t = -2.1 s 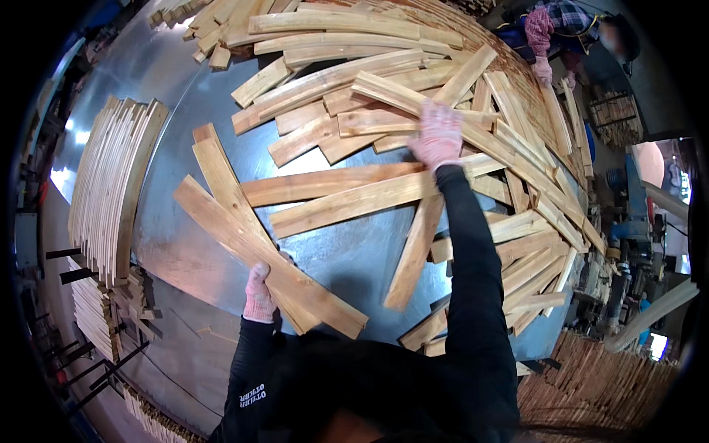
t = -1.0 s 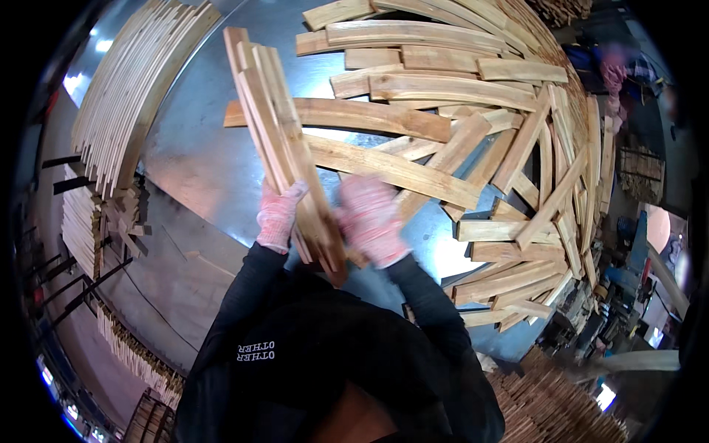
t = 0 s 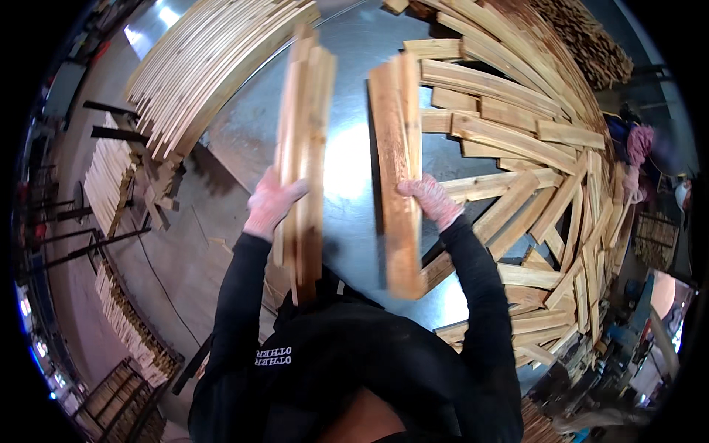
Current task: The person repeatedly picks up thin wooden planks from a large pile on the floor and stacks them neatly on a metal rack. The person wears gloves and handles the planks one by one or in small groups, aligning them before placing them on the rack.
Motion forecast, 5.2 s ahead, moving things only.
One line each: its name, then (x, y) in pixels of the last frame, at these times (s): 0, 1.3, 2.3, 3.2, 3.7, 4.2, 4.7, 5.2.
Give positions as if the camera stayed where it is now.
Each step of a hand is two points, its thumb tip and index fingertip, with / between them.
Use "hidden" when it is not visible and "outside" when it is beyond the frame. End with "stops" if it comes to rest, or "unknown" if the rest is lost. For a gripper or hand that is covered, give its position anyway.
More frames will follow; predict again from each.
bundle of curved wooden planks: (302, 155) (318, 146) (319, 145) (292, 136) (260, 91) (253, 93) (261, 102) (248, 96)
pair of reddish and pale planks: (399, 177) (348, 163) (380, 172) hidden hidden hidden hidden hidden
curved pale wooden plank: hidden hidden hidden (207, 113) (207, 113) (207, 113) (207, 113) (288, 96)
tan wooden plank: hidden hidden hidden (390, 92) (390, 92) (390, 189) (407, 193) (388, 130)
left hand: (306, 185)/(288, 173) (314, 206)/(278, 166) (290, 204)/(275, 174) (244, 181)/(263, 172) (229, 162)/(198, 132) (230, 154)/(208, 124) (219, 124)/(215, 131) (255, 178)/(249, 172)
right hand: (397, 183)/(393, 174) (317, 221)/(321, 201) (378, 186)/(398, 163) (316, 151)/(309, 150) (255, 150)/(269, 109) (398, 202)/(384, 165) (345, 257)/(343, 219) (398, 110)/(388, 109)

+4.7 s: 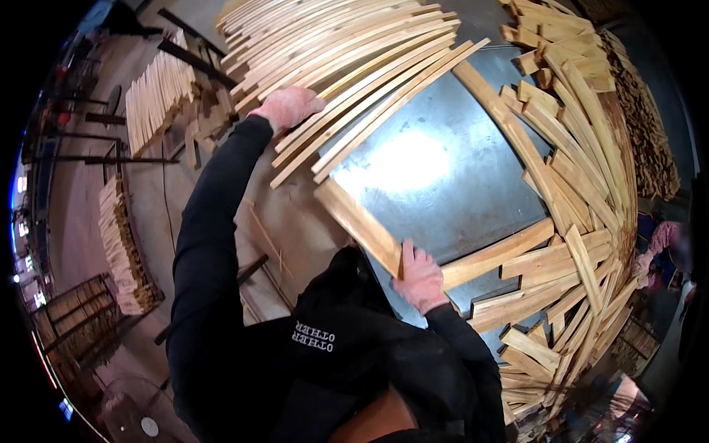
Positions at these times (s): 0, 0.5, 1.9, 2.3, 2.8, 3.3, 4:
bundle of curved wooden planks: (371, 100) (367, 82) stops
curved pale wooden plank: (360, 227) (437, 130) (406, 118) (416, 118) (421, 125) (420, 128) (331, 2)
tan wooden plank: (487, 257) (509, 209) (409, 124) (433, 153) (440, 156) (502, 175) hidden
orange-brown wooden plank: hidden hidden (504, 243) (504, 243) (504, 243) (504, 243) (489, 238)
left hand: (323, 104)/(311, 108) (354, 184)/(347, 173) (353, 162)/(353, 143) (359, 191)/(369, 175) (369, 212)/(379, 183) (367, 196)/(375, 193) (253, 76)/(260, 58)
right hand: (398, 283)/(410, 248) (514, 187)/(498, 174) (398, 124)/(423, 140) (435, 144)/(433, 149) (429, 161)/(437, 149) (507, 174)/(494, 168) (462, 220)/(496, 227)

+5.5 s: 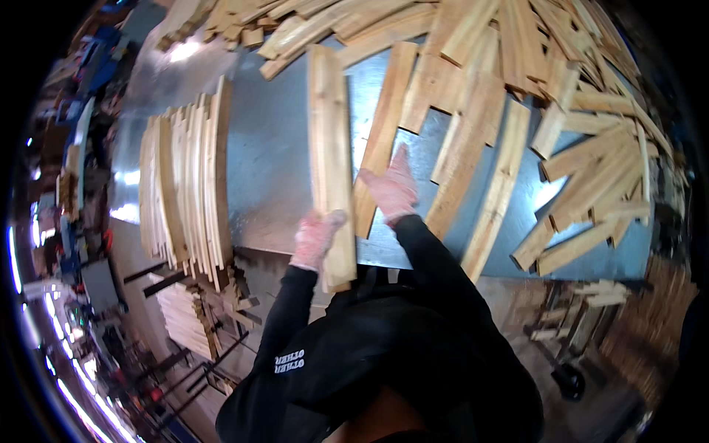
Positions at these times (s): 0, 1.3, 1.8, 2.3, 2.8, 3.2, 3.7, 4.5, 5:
small bunch of curved planks: (330, 166) (317, 168) (310, 164) (308, 157) (301, 179) stops
orange-brown wooden plank: (382, 133) (393, 173) hidden hidden hidden hidden hidden hidden hidden
pale knotty wooden plank: (496, 188) (496, 188) (463, 195) hidden hidden hidden hidden hidden hidden
long tan wooden plank: (430, 66) (430, 66) (430, 66) (430, 66) (432, 33) (450, 77) (349, 148) (338, 141) hidden
pair of tan wooden planks: hidden (450, 64) (450, 64) (474, 23) (507, 63) (475, 57) (370, 145) (350, 141) hidden
golden wooden plank: hidden hidden hidden hidden hidden (497, 91) (497, 91) (497, 91) (495, 143)
small bunch of tan planks: hidden (577, 193) (577, 193) (577, 193) (577, 193) (577, 193) (577, 193) (529, 217) (552, 194)
left hand: (338, 213)/(330, 208) (327, 219)/(291, 194) (326, 227)/(280, 195) (316, 240)/(279, 210) (413, 117)/(391, 83) (464, 173)/(435, 142) (354, 264)/(342, 256) (390, 208)/(374, 184) (485, 210)/(477, 196)
right hand: (370, 169)/(403, 150) (337, 244)/(370, 218) (451, 210)/(479, 204) (424, 67)/(471, 76) (496, 117)/(473, 107) (457, 127)/(457, 118) (375, 265)/(377, 255) (507, 212)/(543, 223) (542, 211)/(570, 220)

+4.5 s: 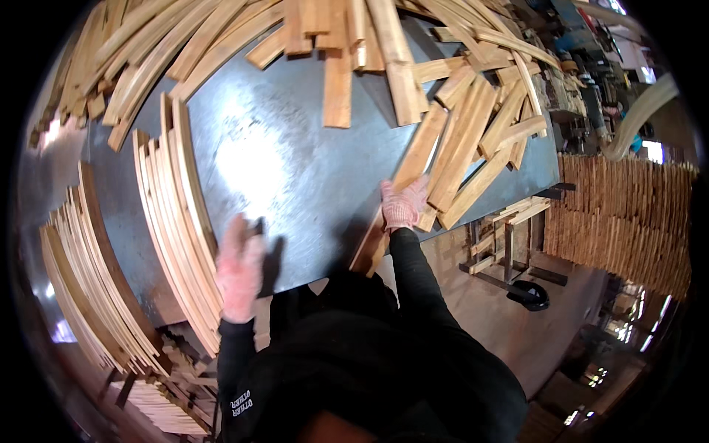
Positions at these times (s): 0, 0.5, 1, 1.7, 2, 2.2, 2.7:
golden wooden plank: (338, 66) (345, 123) (369, 125) (182, 247) stops
small bunch of tan planks: (412, 172) (429, 141) (352, 155) (221, 200) (238, 194) (240, 184) (246, 204)
left hand: (258, 238)/(238, 217) (354, 194)/(343, 183) (375, 208)/(338, 168) (184, 297)/(182, 302) (191, 298)/(168, 295) (285, 264)/(238, 252) (277, 270)/(247, 271)
right hand: (383, 182)/(425, 176) (421, 164)/(455, 160) (370, 204)/(357, 185) (228, 258)/(243, 217) (249, 243)/(248, 218) (264, 233)/(256, 223) (303, 215)/(301, 194)

